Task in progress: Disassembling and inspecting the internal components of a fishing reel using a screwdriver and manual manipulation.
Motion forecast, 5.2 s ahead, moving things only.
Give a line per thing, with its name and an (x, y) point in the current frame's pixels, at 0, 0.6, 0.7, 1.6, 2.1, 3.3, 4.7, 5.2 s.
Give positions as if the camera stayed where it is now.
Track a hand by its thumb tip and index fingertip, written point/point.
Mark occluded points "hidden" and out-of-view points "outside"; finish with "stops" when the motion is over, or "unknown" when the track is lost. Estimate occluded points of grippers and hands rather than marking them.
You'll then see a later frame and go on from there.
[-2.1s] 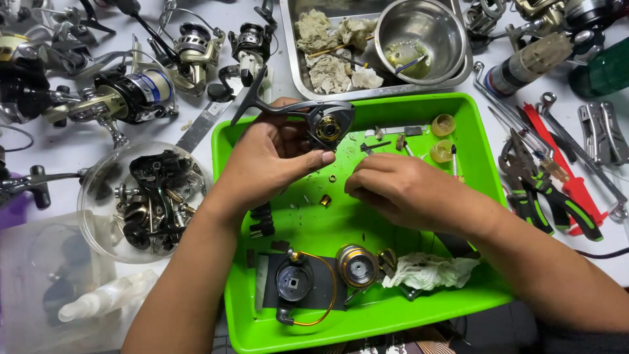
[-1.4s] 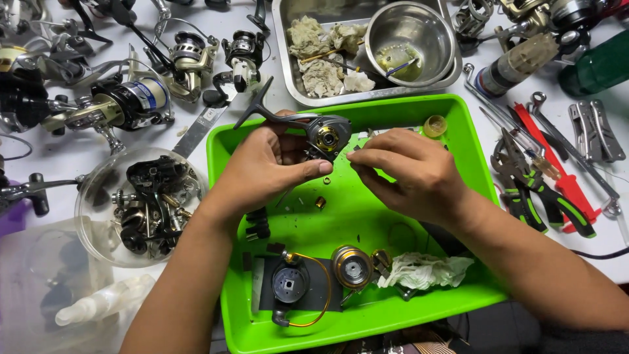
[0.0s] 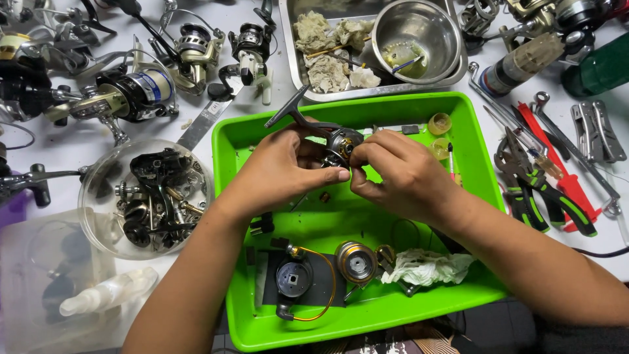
gray fishing reel body: (339, 144) (340, 146) (341, 144) (334, 162) (337, 155) (339, 143) (338, 135) (339, 134)
left hand: (347, 176)/(342, 145) (345, 173)/(337, 136) (347, 173)/(339, 135) (336, 192)/(329, 159) (333, 175)/(335, 152) (341, 166)/(343, 123) (332, 153)/(335, 113) (332, 153)/(337, 113)
right hand: (355, 164)/(359, 162) (357, 160)/(354, 164) (359, 156)/(356, 160) (353, 166)/(354, 168) (348, 169)/(349, 169) (350, 160)/(346, 162) (356, 156)/(355, 148) (360, 152)/(353, 155)

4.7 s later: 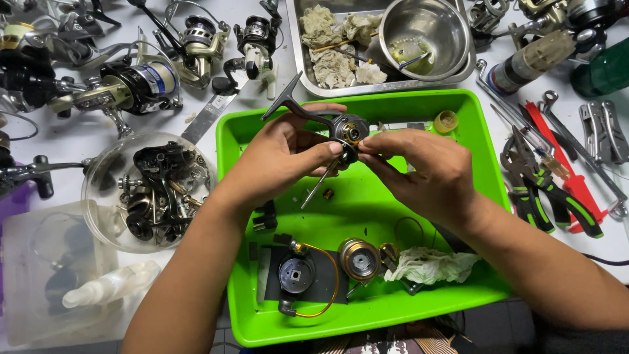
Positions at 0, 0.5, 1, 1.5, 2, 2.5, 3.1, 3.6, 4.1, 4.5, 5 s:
gray fishing reel body: (345, 131) (347, 129) (342, 125) (336, 114) (338, 125) (334, 121) (253, 36) (210, 37) (201, 71) (315, 96) (303, 97)
left hand: (338, 149)/(342, 108) (339, 149)/(344, 109) (335, 143)/(341, 106) (323, 131)/(325, 96) (324, 140)/(331, 107) (322, 138)/(329, 103) (244, 75)/outside (205, 78)/(178, 8) (200, 126)/(168, 30) (304, 129)/(300, 62) (299, 124)/(290, 72)
right hand: (364, 152)/(363, 143) (368, 148)/(361, 151) (366, 150)/(356, 140) (458, 95)/(477, 70) (616, 123)/outside (613, 134)/(601, 103) (546, 82)/(548, 63) (446, 40)/(449, 28) (505, 106)/(508, 82) outside outside

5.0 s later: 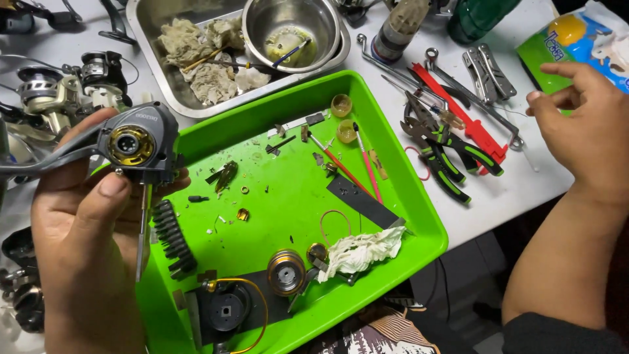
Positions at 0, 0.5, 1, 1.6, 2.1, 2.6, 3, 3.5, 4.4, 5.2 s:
gray fishing reel body: (133, 143) (142, 140) (170, 145) (180, 150) (178, 148) (160, 136) (196, 154) (202, 162) (216, 169) (216, 169)
yellow and white screwdriver: hidden hidden hidden (419, 165) (429, 142) (440, 117) (451, 45) (345, 38) (269, 95) (268, 117)
left hand: (123, 178)/(116, 117) (134, 175)/(127, 122) (161, 176)/(153, 126) (170, 178)/(166, 134) (167, 178)/(165, 132) (149, 169)/(147, 113) (183, 178)/(189, 127) (196, 184)/(200, 140) (212, 184)/(216, 146) (211, 186)/(217, 148)
right hand: (534, 93)/(543, 68) (412, 170)/(405, 150) (406, 148)/(400, 127) (414, 134)/(411, 130) (410, 159)/(403, 133) (458, 110)/(464, 86) (438, 57)/(420, 32) (388, 23)/outside (302, 100)/(320, 22) (303, 125)/(320, 34)

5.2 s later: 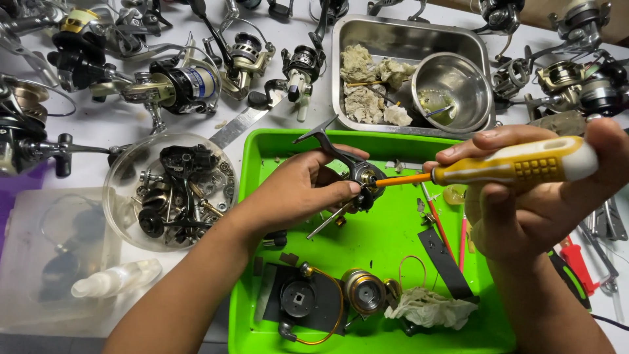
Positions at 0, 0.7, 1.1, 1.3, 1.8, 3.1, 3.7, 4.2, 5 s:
gray fishing reel body: (363, 177) (362, 179) (362, 174) (362, 171) (359, 166) (355, 166) (356, 165) (359, 165) (351, 170)
yellow and white screwdriver: (491, 167) (479, 167) (472, 174) (469, 166) (466, 160) (462, 168) (465, 163) (499, 144) (485, 153)
left hand: (356, 189)/(367, 159) (357, 190)/(365, 157) (358, 188)/(364, 154) (358, 186)/(364, 151) (353, 181)/(357, 138) (351, 184)/(359, 147) (350, 182)/(357, 147) (357, 182)/(359, 151) (362, 187)/(361, 166)
right hand: (494, 183)/(593, 131) (489, 187)/(578, 132) (486, 199)/(556, 150) (507, 186)/(568, 124) (493, 179)/(542, 128) (472, 185)/(543, 138) (469, 190)/(537, 129) (520, 167)/(598, 117) (502, 170)/(594, 127)

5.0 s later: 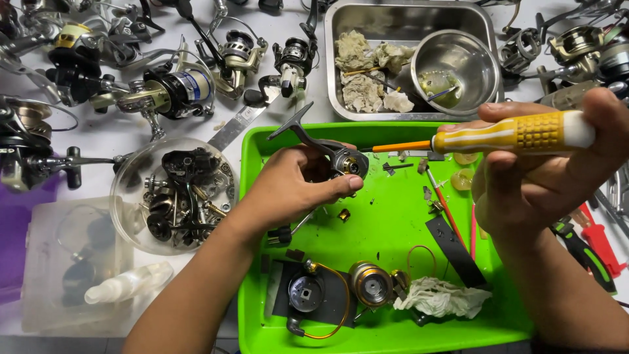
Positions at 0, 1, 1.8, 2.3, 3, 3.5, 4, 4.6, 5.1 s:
gray fishing reel body: (347, 164) (348, 168) (330, 152) (320, 143) (323, 150) stops
yellow and white screwdriver: (482, 139) (460, 147) (430, 143) (418, 155) (410, 167) (409, 166) (406, 166) (411, 162) (409, 167)
left hand: (359, 182)/(359, 159) (359, 185)/(358, 163) (348, 168)/(342, 138) (341, 162)/(330, 126) (343, 169)/(332, 124) (342, 170)/(332, 125) (342, 169)/(323, 149) (344, 173)/(331, 120) (344, 169)/(329, 118)
right hand: (504, 155)/(600, 103) (476, 165)/(549, 118) (441, 155)/(477, 132) (417, 178)/(429, 140) (395, 185)/(406, 157) (399, 175)/(406, 157) (401, 174)/(405, 154) (404, 167)/(413, 153) (401, 182)/(407, 163)

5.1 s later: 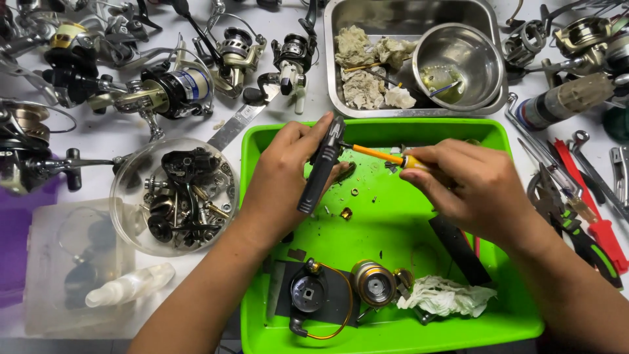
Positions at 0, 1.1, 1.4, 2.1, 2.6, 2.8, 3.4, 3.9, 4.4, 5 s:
gray fishing reel body: (328, 146) (327, 148) (330, 148) (328, 144) (325, 137) (315, 130) (308, 137) (310, 142) (317, 145) (315, 145)
yellow and white screwdriver: (413, 163) (403, 173) (407, 169) (407, 163) (414, 157) (414, 157) (393, 176) (391, 174) (399, 182) (396, 178)
left hand: (346, 166)/(331, 114) (345, 169)/(329, 118) (349, 170)/(331, 117) (348, 169)/(334, 118) (348, 159)/(337, 113) (333, 152)/(326, 104) (321, 144)/(329, 113) (329, 149)/(335, 115) stops
right hand: (404, 178)/(411, 159) (393, 189)/(388, 156) (399, 181)/(402, 163) (395, 179)/(398, 156) (406, 165)/(406, 148) (406, 165)/(408, 145) (397, 182)/(388, 171) (401, 179)/(388, 173) (388, 199)/(393, 172) (400, 185)/(403, 170)

